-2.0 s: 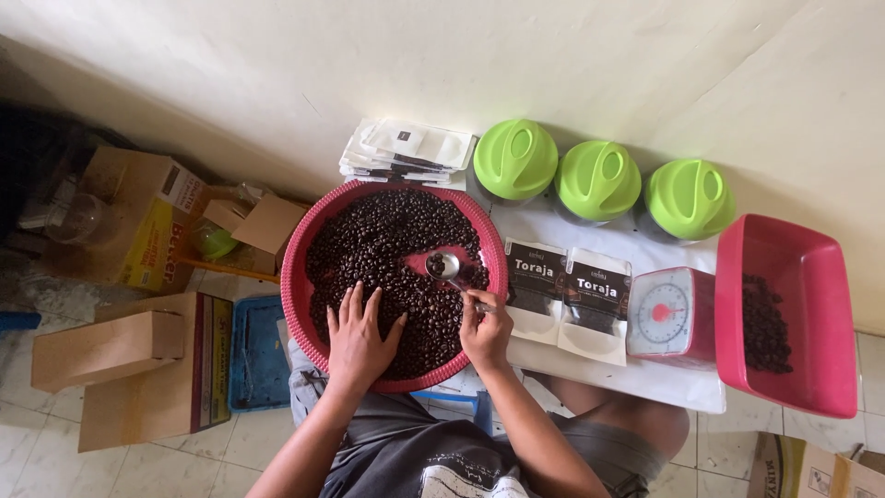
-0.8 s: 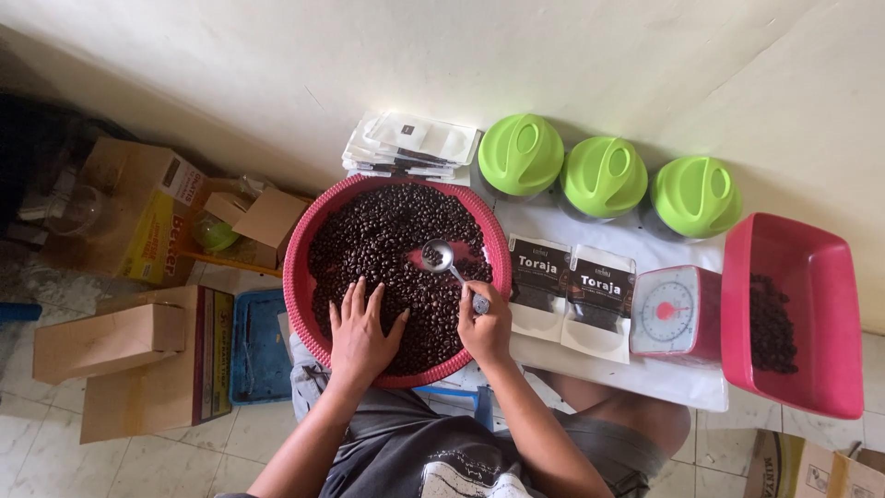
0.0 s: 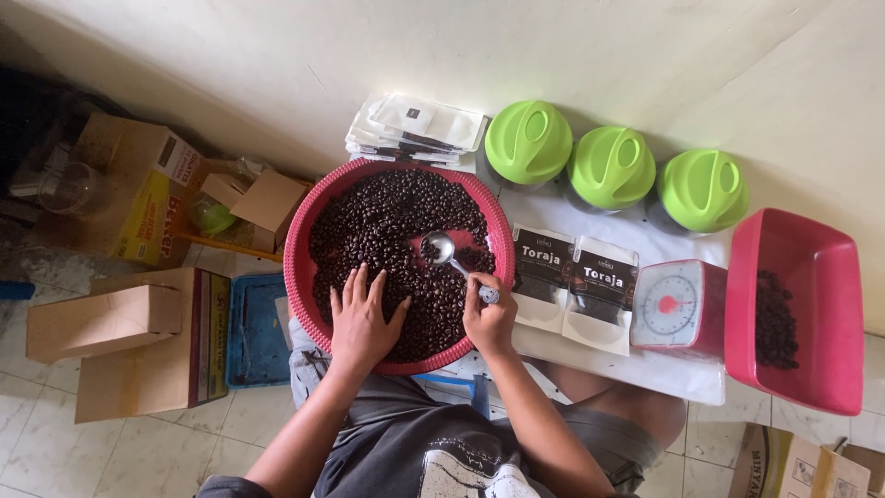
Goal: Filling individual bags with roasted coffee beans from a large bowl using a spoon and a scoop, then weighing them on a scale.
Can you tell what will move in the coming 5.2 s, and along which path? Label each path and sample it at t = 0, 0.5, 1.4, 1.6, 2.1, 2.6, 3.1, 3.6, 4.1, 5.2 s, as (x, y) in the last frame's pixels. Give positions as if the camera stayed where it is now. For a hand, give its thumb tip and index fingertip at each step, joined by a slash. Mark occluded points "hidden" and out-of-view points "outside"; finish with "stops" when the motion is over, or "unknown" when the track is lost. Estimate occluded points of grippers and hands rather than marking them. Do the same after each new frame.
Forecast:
metal spoon with grey handle: (458, 267) (461, 265) (461, 262) (460, 262) (461, 262) (463, 263) (495, 287) (567, 317) (718, 365) outside
left hand: (409, 304)/(382, 275) (409, 304)/(383, 275) (409, 304)/(382, 275) (409, 305)/(382, 275) (409, 304)/(382, 275) (408, 304)/(382, 276) (409, 301)/(385, 271) (497, 314)/(488, 276) (532, 333)/(530, 296) (501, 317)/(499, 294)
right hand: (471, 282)/(470, 279) (476, 281)/(476, 279) (473, 278)/(473, 275) (472, 279)/(473, 276) (476, 280)/(475, 277) (479, 277)/(479, 275) (521, 304)/(516, 303) (583, 337)/(578, 332) (753, 407)/(746, 399) outside

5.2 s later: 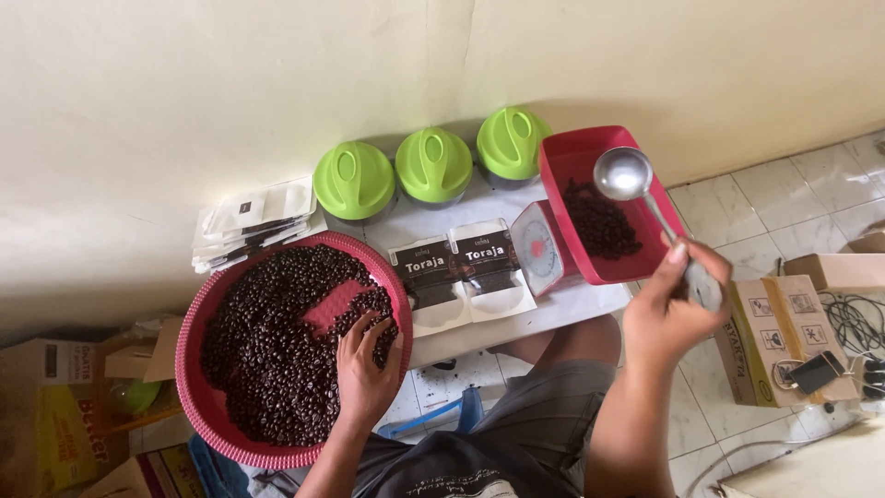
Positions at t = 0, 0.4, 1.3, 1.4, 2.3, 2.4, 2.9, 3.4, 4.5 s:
metal spoon with grey handle: (657, 216) (446, 296) (379, 299) (377, 293) (353, 300) (349, 301) (356, 301) (369, 295) (385, 303)
left hand: (399, 340)/(389, 321) (371, 349)/(357, 335) (323, 370)/(294, 352) (314, 373)/(285, 357) (294, 385)/(273, 375) (294, 385)/(272, 375) (295, 385)/(274, 375) (299, 377)/(279, 364) (378, 338)/(365, 316)
right hand: (685, 249)/(680, 247) (471, 311)/(469, 306) (397, 308)/(388, 306) (394, 304)/(387, 303) (385, 311)/(360, 318) (378, 312)/(356, 319) (391, 318)/(365, 319) (404, 308)/(382, 315) (426, 320)/(397, 319)

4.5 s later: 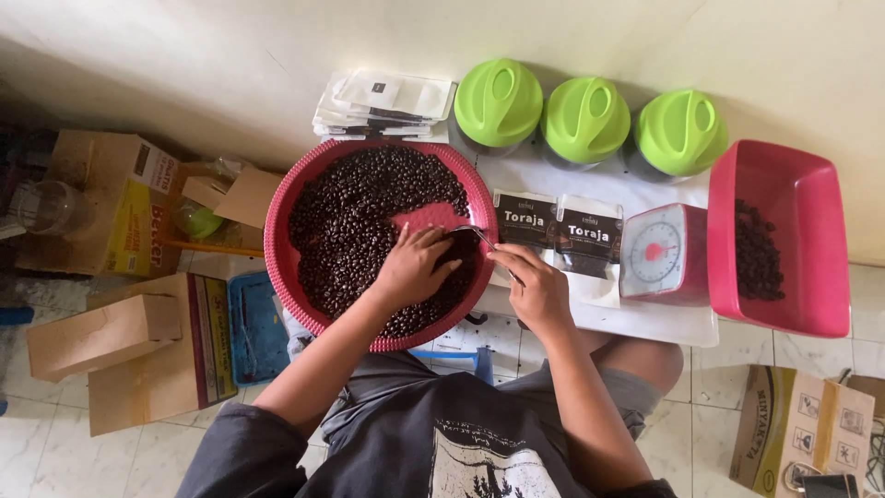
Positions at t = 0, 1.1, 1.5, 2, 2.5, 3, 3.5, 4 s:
metal spoon with grey handle: (483, 238) (479, 227) (476, 237) (480, 238) (479, 231) (480, 228) (473, 238) (454, 244)
left hand: (460, 267)/(453, 242) (471, 265)/(470, 240) (428, 256)/(423, 231) (423, 261)/(413, 243) (443, 261)/(434, 239) (427, 250)/(422, 229) (399, 251)/(404, 240) (396, 257)/(404, 245)
right hand: (514, 271)/(489, 258) (503, 258)/(483, 246) (509, 268)/(487, 260) (512, 269)/(489, 261) (505, 257)/(484, 251) (507, 256)/(486, 248) (501, 263)/(481, 258) (483, 269)/(463, 264)

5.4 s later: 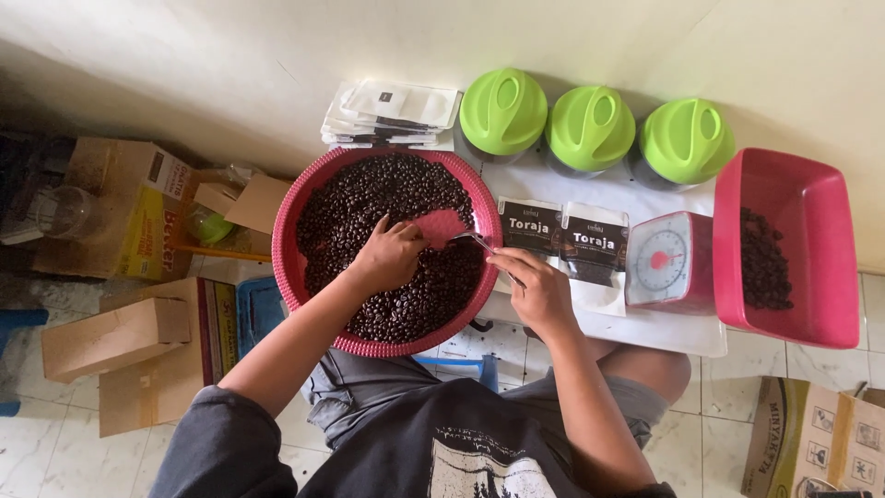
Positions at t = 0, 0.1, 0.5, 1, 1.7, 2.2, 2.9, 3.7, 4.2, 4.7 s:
metal spoon with grey handle: (481, 243) (480, 243) (475, 226) (483, 245) (494, 247) (486, 233) (497, 227) (514, 233) (515, 232) (520, 235)
left hand: (412, 261)/(425, 246) (412, 263)/(426, 249) (401, 258)/(413, 250) (387, 246)/(402, 228) (420, 264)/(435, 247) (415, 260)/(429, 243) (418, 262)/(433, 243) (460, 238)/(470, 225) (442, 239)/(461, 224) (446, 239)/(467, 217)
right hand: (510, 270)/(490, 264) (508, 268)/(488, 263) (497, 234)/(490, 229) (495, 246)/(497, 246) (499, 245)/(502, 248) (491, 236)/(497, 238) (504, 238)/(508, 239) (522, 246)/(525, 245) (525, 244)/(527, 243) (534, 248)/(534, 246)

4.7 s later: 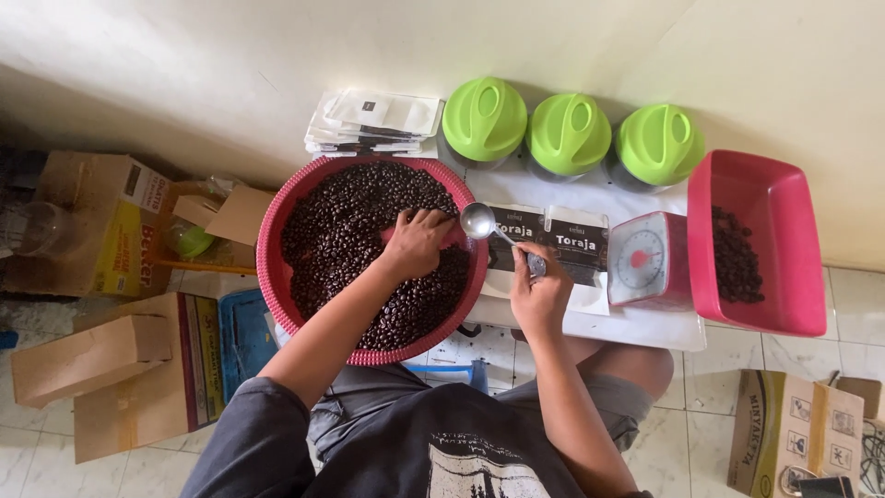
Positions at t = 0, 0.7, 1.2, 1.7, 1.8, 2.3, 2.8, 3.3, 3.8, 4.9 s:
metal spoon with grey handle: (505, 239) (510, 240) (512, 241) (488, 240) (479, 242) (466, 246) (409, 249) (444, 247) (420, 245) (426, 269)
left hand: (432, 246)/(452, 223) (432, 252)/(458, 235) (432, 243)/(448, 223) (354, 257)/(374, 230) (345, 263)/(364, 236) (350, 276)/(362, 250) (337, 282)/(347, 257) (363, 278)/(372, 254) (356, 278)/(350, 260) (349, 278)/(352, 256)
right hand: (519, 252)/(518, 250) (526, 252)/(525, 250) (533, 254)/(531, 251) (509, 250)/(505, 247) (500, 254)/(495, 251) (485, 254)/(480, 252) (423, 252)/(421, 252) (471, 240)/(465, 243) (431, 252)/(430, 251) (442, 262)/(437, 265)

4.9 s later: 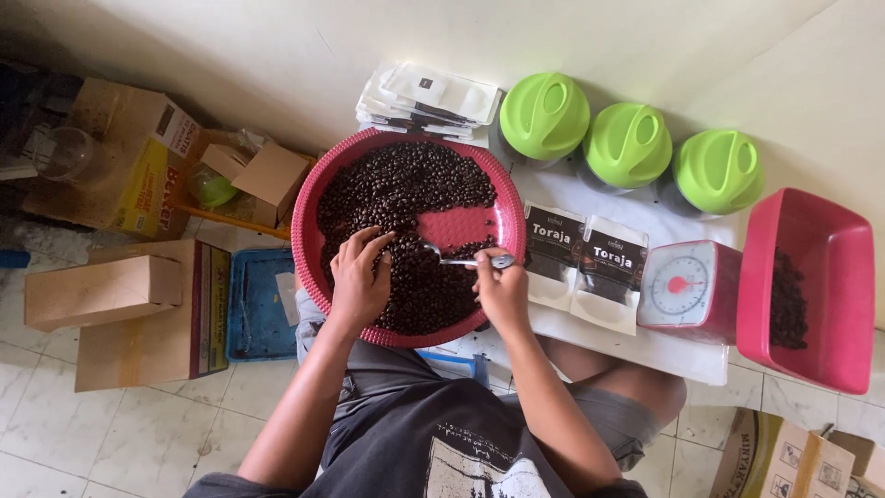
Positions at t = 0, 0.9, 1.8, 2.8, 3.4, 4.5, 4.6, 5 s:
metal spoon with grey handle: (465, 260) (508, 253) (527, 249) (535, 252) (567, 266) (831, 364) (864, 370) (881, 369)
left hand: (388, 258)/(393, 235) (411, 248)/(421, 232) (416, 251)/(427, 235) (428, 255)/(439, 238) (451, 262)/(464, 248) (510, 247)/(506, 228) (512, 242)/(509, 221) (491, 258)/(495, 243)
right hand: (483, 256)/(475, 258) (527, 251)/(520, 256) (555, 247)/(546, 251) (566, 248)/(558, 251) (598, 266)/(589, 268) outside/(873, 385) outside/(868, 398) outside

